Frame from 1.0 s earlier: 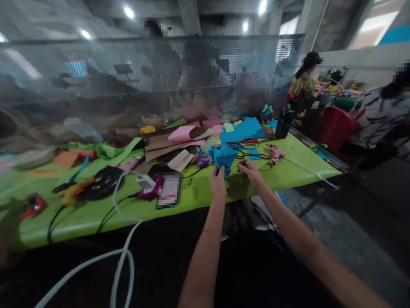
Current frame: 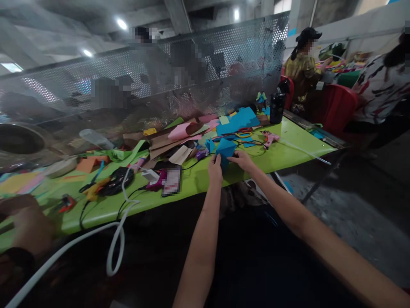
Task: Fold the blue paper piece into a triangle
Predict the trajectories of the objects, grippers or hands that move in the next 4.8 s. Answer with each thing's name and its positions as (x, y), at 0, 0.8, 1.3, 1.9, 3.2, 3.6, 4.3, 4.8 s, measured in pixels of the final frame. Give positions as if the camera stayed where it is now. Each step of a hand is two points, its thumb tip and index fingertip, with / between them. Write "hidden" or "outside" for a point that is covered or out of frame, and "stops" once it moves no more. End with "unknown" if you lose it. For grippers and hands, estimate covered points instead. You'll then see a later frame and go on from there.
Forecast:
folded blue paper: (225, 151) (225, 147) (226, 147) (230, 145) (227, 147) (227, 147) (227, 151) (233, 154)
right hand: (225, 158)/(231, 160) (226, 157)/(234, 159) (226, 156)/(233, 159) (229, 152)/(234, 155) (227, 156)/(234, 158) (227, 157)/(231, 158) (236, 147)/(239, 143) (231, 148)/(235, 149)

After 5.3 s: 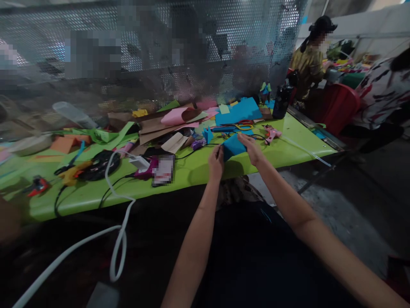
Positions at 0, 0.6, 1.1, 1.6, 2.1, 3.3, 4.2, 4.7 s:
folded blue paper: (233, 146) (233, 151) (236, 148) (237, 149) (237, 152) (229, 154) stops
right hand: (237, 133)/(234, 139) (230, 145)/(230, 145) (234, 133)/(230, 132) (245, 143)/(232, 136) (235, 141)/(232, 145) (234, 154)/(225, 146) (232, 157)/(228, 156) (237, 152)/(238, 141)

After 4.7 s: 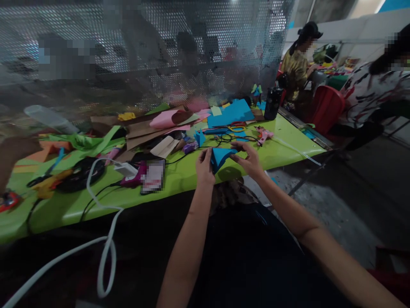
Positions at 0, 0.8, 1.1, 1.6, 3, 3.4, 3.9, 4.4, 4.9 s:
right hand: (230, 155)/(231, 144) (232, 149)/(231, 153) (233, 146)/(233, 155) (227, 156)/(229, 152) (236, 152)/(235, 149) (236, 146)/(232, 150) (230, 152)/(232, 153) (231, 154)/(232, 156) (230, 152)/(236, 154)

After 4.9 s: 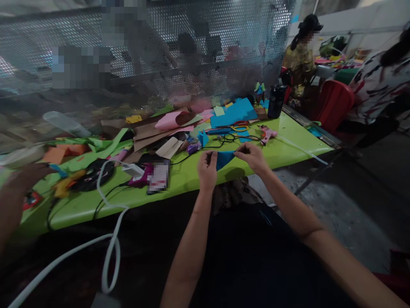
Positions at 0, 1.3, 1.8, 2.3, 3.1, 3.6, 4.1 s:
dark red eyeglasses: hidden hidden hidden (279, 147) (298, 125) (292, 127) (290, 129)

